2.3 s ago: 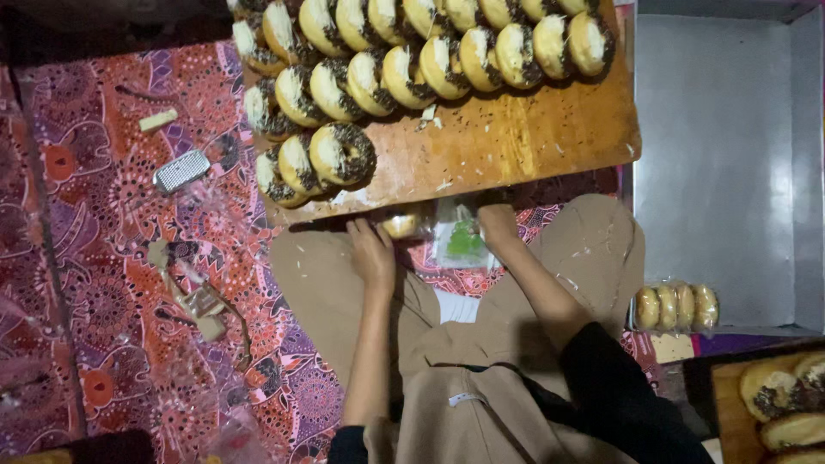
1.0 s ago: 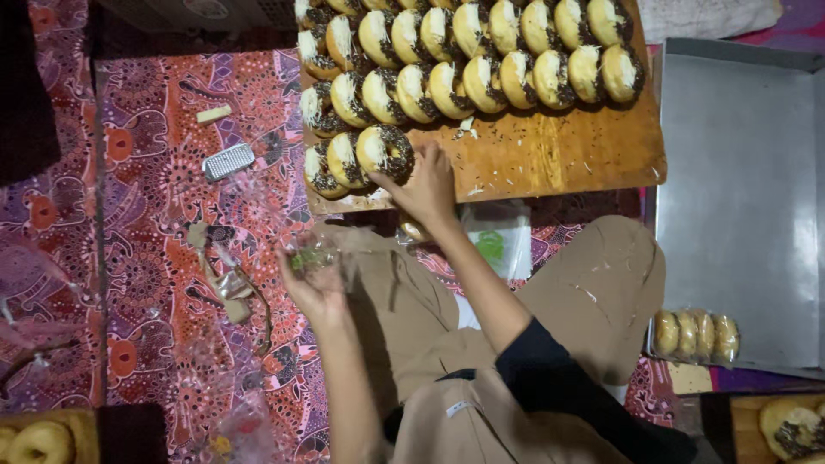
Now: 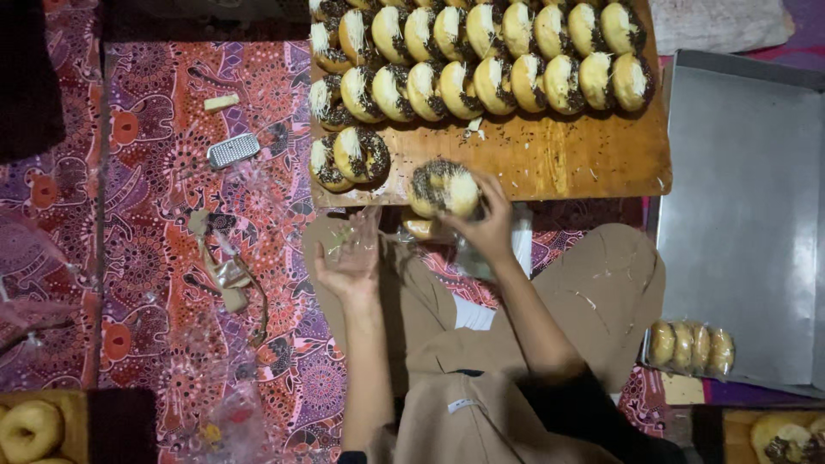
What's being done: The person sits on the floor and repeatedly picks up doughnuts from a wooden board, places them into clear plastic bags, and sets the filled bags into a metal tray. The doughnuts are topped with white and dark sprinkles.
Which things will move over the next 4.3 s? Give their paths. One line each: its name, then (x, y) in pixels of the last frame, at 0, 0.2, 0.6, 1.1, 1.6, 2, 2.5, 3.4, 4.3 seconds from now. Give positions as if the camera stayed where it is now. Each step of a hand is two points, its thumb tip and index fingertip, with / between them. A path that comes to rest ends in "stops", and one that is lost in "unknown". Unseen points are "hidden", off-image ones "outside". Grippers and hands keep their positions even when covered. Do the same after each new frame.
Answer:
sprinkled doughnut: (445, 191) (439, 240) (413, 218) (446, 264) (482, 263) (428, 301) (366, 234) (421, 228) (385, 376)
clear plastic bag with green logo: (348, 241) (380, 236) (412, 222) (442, 269) (492, 272) (434, 309) (370, 237) (423, 228) (383, 378)
stack of bagged doughnuts: (423, 227) (423, 227) (423, 227) (423, 227) (423, 227) (423, 227) (423, 227) (424, 230) (365, 343)
left hand: (319, 242)/(345, 221) (345, 239)/(362, 219) (393, 231)/(413, 198) (425, 275)/(427, 248) (477, 308)/(473, 300) (409, 297)/(407, 294) (343, 249)/(343, 250) (418, 208)/(424, 215) (401, 398)/(388, 336)
right hand: (436, 219)/(463, 175) (444, 272)/(462, 222) (419, 261)/(437, 197) (463, 292)/(457, 278) (498, 316)/(490, 302) (554, 220)/(561, 201) (407, 236)/(408, 234) (441, 211)/(439, 219) (403, 394)/(367, 305)

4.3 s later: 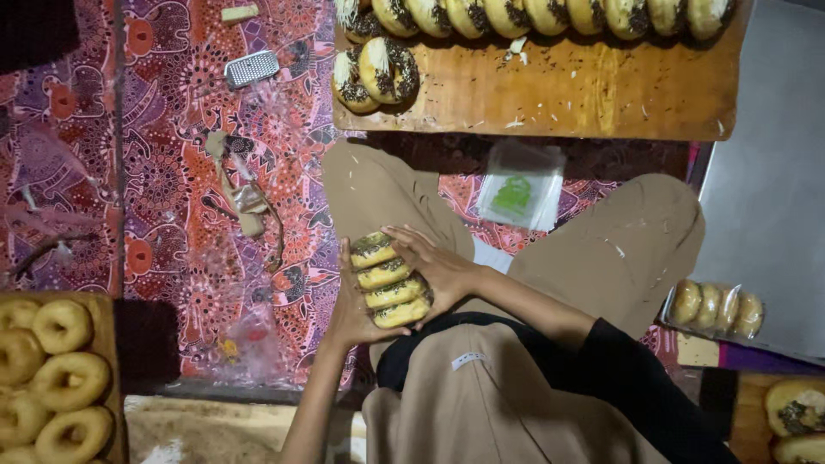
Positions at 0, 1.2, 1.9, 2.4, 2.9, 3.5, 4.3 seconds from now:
clear plastic bag with green logo: hidden hidden hidden (513, 204) (516, 203) (443, 169) (363, 182)
stack of bagged doughnuts: (387, 275) outside (810, 338) stops
left hand: (418, 332)/(409, 271) (551, 239)/(539, 196) (500, 290)/(498, 262) (406, 372)/(405, 355) (478, 219)/(476, 203) (400, 153)/(417, 133) (312, 184)/(338, 160)
right hand: (419, 330)/(392, 237) (794, 303)/outside (787, 224)/(784, 224) (539, 188)/(538, 187) (526, 203)/(527, 198) (433, 228)/(420, 187) (469, 126)/(528, 81)

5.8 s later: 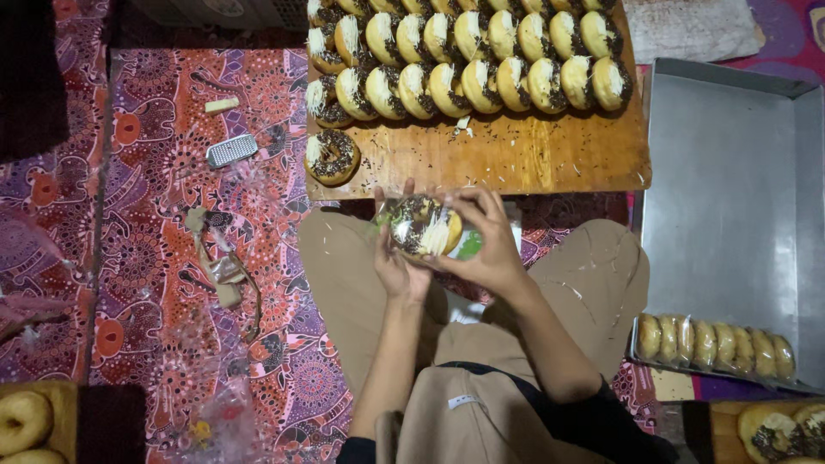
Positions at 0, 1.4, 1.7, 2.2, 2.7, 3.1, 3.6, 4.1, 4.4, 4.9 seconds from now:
sprinkled doughnut: (425, 227) (420, 235) (477, 318) (488, 257) (412, 292) (325, 309) (375, 320) (345, 259) (365, 249) (384, 238)
clear plastic bag with green logo: (412, 227) (424, 237) (476, 313) (493, 252) (412, 292) (325, 309) (375, 321) (347, 261) (368, 252) (386, 240)
clear plastic bag with green logo: hidden hidden hidden hidden hidden hidden hidden hidden (451, 243) (463, 260)
left hand: (382, 227)/(378, 187) (430, 251)/(431, 206) (451, 262)/(469, 262) (469, 284)/(462, 268) (373, 239)/(372, 243) (283, 261)/(279, 262) (341, 263)/(341, 267) (327, 276)/(321, 278) (352, 262)/(346, 268) (418, 246)/(408, 232)
right hand: (433, 260)/(443, 203) (463, 251)/(468, 234) (475, 290)/(464, 277) (474, 299)/(478, 280) (461, 263)/(446, 231) (471, 235)/(457, 249) (401, 247)/(396, 253) (387, 248)/(387, 246) (475, 245)/(477, 243) (469, 238)/(473, 229)

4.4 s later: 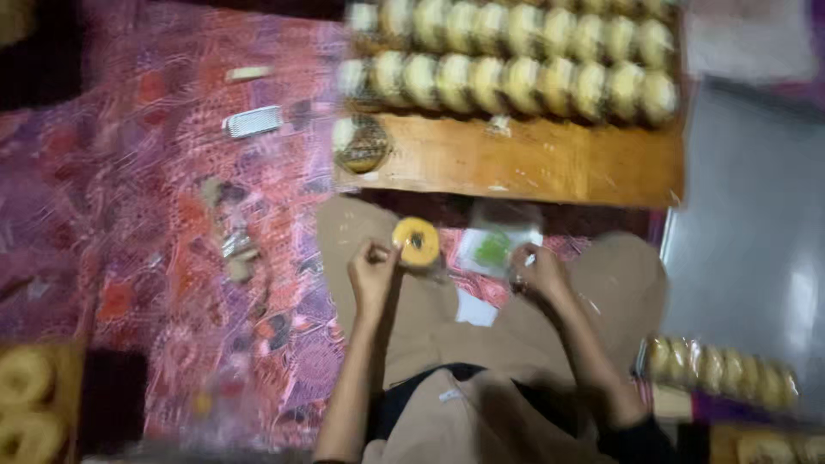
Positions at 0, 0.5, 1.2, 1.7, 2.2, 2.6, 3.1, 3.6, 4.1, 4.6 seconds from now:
sprinkled doughnut: (415, 242) (434, 234) (457, 224) stops
sprinkled doughnut: (360, 143) (360, 143) (360, 143) (393, 146) (484, 156) (491, 168) (492, 243) (450, 235) (476, 267) (513, 298)
clear plastic bag with green logo: (418, 246) (435, 236) (457, 224) stops
clear plastic bag with green logo: (491, 250) (495, 267) (533, 246) (300, 236) (317, 245) (347, 231) (416, 220) (442, 230) (466, 269) (509, 296)
left hand: (397, 251)/(389, 256) (460, 247)/(453, 231) (556, 278)/(561, 258) (271, 232)/(283, 221) (275, 244)/(297, 228) (306, 224)/(343, 205) (385, 220)/(403, 205) (428, 224)/(450, 205) (458, 279)/(444, 251) (491, 335)/(489, 323)
right hand: (516, 257)/(518, 256) (507, 247)/(511, 239) (534, 277)/(538, 246) (377, 184)/(410, 150) (481, 194)/(529, 148) (468, 177)/(514, 155) (477, 271)/(512, 226) (455, 278)/(479, 214) (487, 296)/(484, 283) (511, 343)/(505, 327)

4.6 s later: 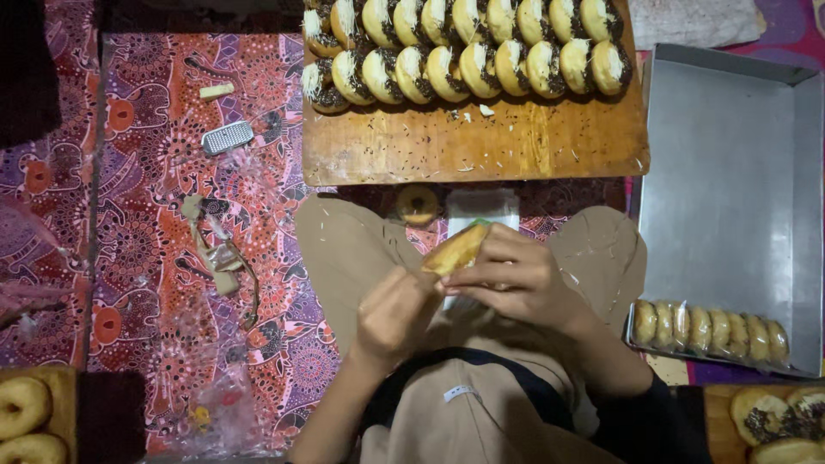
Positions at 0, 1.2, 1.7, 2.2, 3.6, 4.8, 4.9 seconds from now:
sprinkled doughnut: (416, 204) (416, 204) (430, 214) outside (806, 344) stops
sprinkled doughnut: (456, 249) (397, 226) (433, 210) outside (824, 346) stops
sprinkled doughnut: (610, 67) (610, 67) (610, 67) (610, 67) (610, 67) (625, 72) (621, 109)
clear plastic bag with green logo: (416, 204) (416, 204) (431, 214) outside hidden hidden hidden
clear plastic bag with green logo: (456, 249) (398, 229) (433, 210) outside hidden hidden hidden
clear plastic bag with green logo: hidden (489, 228) (489, 228) (489, 228) (483, 239) (449, 232) (429, 235)
left hand: (444, 290)/(438, 277) (378, 229)/(369, 240) (431, 207)/(418, 210) (530, 253)/(537, 239) (461, 229)/(455, 221) (405, 210)/(424, 208) (386, 209)/(406, 206)
right hand: (465, 293)/(455, 278) (423, 227)/(423, 229) (433, 219)/(442, 215) outside (470, 195)/(467, 175) (605, 73)/(678, 51) (600, 126)/(675, 75)

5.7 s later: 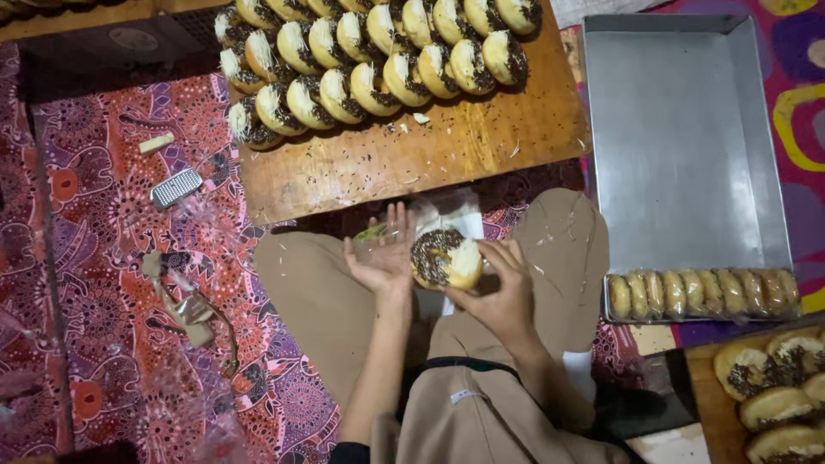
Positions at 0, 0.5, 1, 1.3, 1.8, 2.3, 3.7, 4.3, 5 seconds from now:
sprinkled doughnut: (446, 259) (449, 231) (412, 239) (382, 233) (451, 320) (393, 267) (379, 228) stops
clear plastic bag with green logo: (384, 236) (392, 243) (403, 238) (389, 240) (450, 320) (391, 269) (379, 228) stops
clear plastic bag with green logo: hidden hidden hidden hidden (445, 241) (445, 241) (452, 247) (479, 292) (450, 219)
left hand: (346, 239)/(370, 221) (372, 253)/(381, 226) (380, 239)/(377, 198) (385, 247)/(384, 210) (435, 292)/(427, 281) (394, 295)/(386, 277) (433, 258)/(422, 242) (464, 283)/(464, 269) (501, 284)/(512, 253)
right hand: (449, 289)/(471, 245) (448, 260)/(478, 214) (407, 276)/(431, 219) (435, 250)/(430, 230) (456, 279)/(443, 253) (463, 288)/(452, 268) (456, 233)/(455, 231) (464, 243)/(443, 216) (456, 273)/(453, 236)

